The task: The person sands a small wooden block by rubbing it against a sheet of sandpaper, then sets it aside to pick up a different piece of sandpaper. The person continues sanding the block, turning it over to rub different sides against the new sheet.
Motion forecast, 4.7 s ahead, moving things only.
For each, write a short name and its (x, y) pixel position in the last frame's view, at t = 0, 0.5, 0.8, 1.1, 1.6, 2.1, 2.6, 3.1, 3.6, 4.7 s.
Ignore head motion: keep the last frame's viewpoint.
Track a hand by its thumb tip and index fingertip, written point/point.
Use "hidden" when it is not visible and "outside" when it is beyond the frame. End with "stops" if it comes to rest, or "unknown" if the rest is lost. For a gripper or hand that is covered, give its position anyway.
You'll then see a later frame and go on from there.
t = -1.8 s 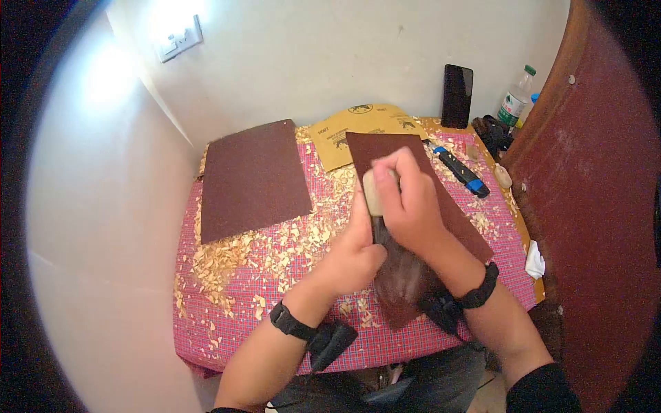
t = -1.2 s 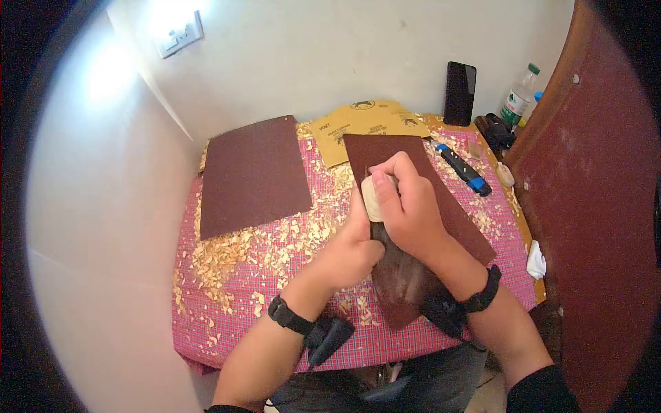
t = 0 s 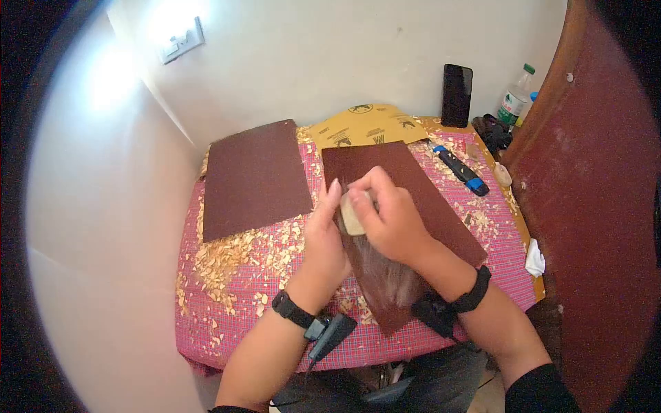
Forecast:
small pale wooden block: (354, 213) (356, 194) (371, 181) (353, 208) (347, 196) (340, 226) (342, 205) (340, 218) (346, 198) (347, 208)
dusty brown sandpaper sheet: (398, 260) (395, 259) (407, 249) (390, 262) (387, 269) (384, 280) (388, 272) (385, 278) (392, 271) (394, 272)
left hand: (326, 183)/(352, 175) (329, 180)/(364, 175) (349, 187)/(373, 177) (319, 176)/(352, 168) (312, 173)/(348, 154) (307, 173)/(339, 157) (311, 176)/(341, 164) (308, 171)/(336, 155) (316, 174)/(345, 152) (316, 174)/(341, 155)
right hand: (358, 190)/(362, 187) (348, 178)/(358, 170) (369, 158)/(378, 157) (354, 184)/(358, 185) (344, 177)/(353, 171) (341, 202)/(346, 201) (341, 184)/(347, 177) (342, 193)/(347, 189) (349, 177)/(357, 174) (349, 182)/(356, 180)

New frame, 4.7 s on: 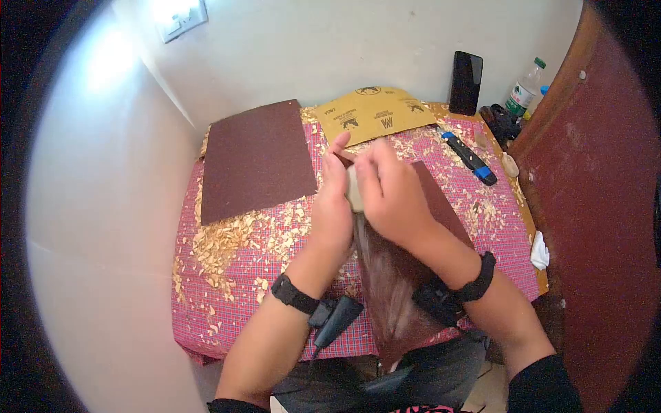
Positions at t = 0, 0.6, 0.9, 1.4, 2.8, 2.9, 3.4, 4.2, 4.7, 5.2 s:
small pale wooden block: (357, 189) (359, 186) (357, 195) (356, 183) (352, 197) (352, 204) (384, 165) (380, 171) (384, 182) (388, 190)
dusty brown sandpaper sheet: (404, 258) (404, 259) (402, 260) (406, 258) (404, 266) (401, 267) (403, 250) (395, 233) stops
left hand: (325, 152)/(352, 134) (327, 150)/(346, 133) (332, 146)/(354, 131) (330, 151)/(341, 135) (329, 148)/(341, 135) (321, 144)/(348, 132) (334, 155)/(359, 158) (375, 198)/(355, 138) (372, 192)/(370, 152) (388, 229)/(382, 155)
right hand: (360, 162)/(367, 160) (362, 159)/(367, 157) (360, 167)/(365, 163) (359, 154)/(366, 155) (358, 167)/(368, 162) (358, 177)/(361, 174) (390, 152)/(381, 142) (390, 193)/(375, 139) (394, 205)/(381, 149) (405, 218)/(384, 152)

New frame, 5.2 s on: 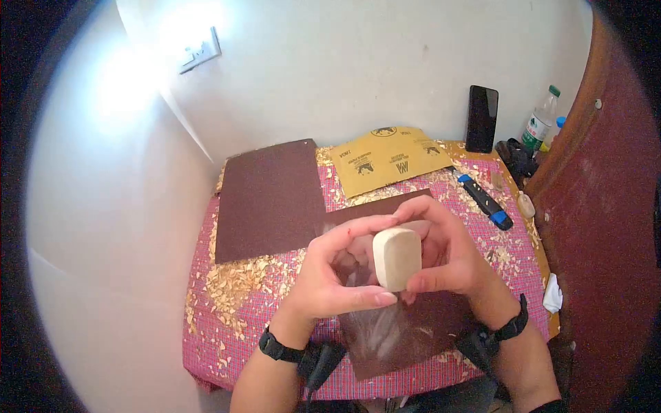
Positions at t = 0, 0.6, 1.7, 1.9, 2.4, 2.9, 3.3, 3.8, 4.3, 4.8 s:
small pale wooden block: (397, 258) (383, 243) (390, 228) (390, 227) (392, 233) (388, 231) (388, 230) (393, 245) (392, 230) (387, 226)
left hand: (394, 297)/(393, 218) (372, 261)/(370, 203) (370, 240)/(372, 204) (369, 239)/(371, 204) (386, 250)/(385, 212) (371, 233)/(384, 208) (380, 236)/(387, 212) (384, 239)/(395, 224) (372, 227)/(388, 217) (370, 224)/(387, 214)
right hand: (412, 288)/(395, 216) (396, 286)/(383, 207) (401, 264)/(389, 195) (397, 261)/(389, 195) (389, 256)/(395, 205) (390, 257)/(394, 201) (390, 257)/(396, 203) (382, 273)/(381, 215) (386, 264)/(394, 203) (393, 253)/(399, 199)

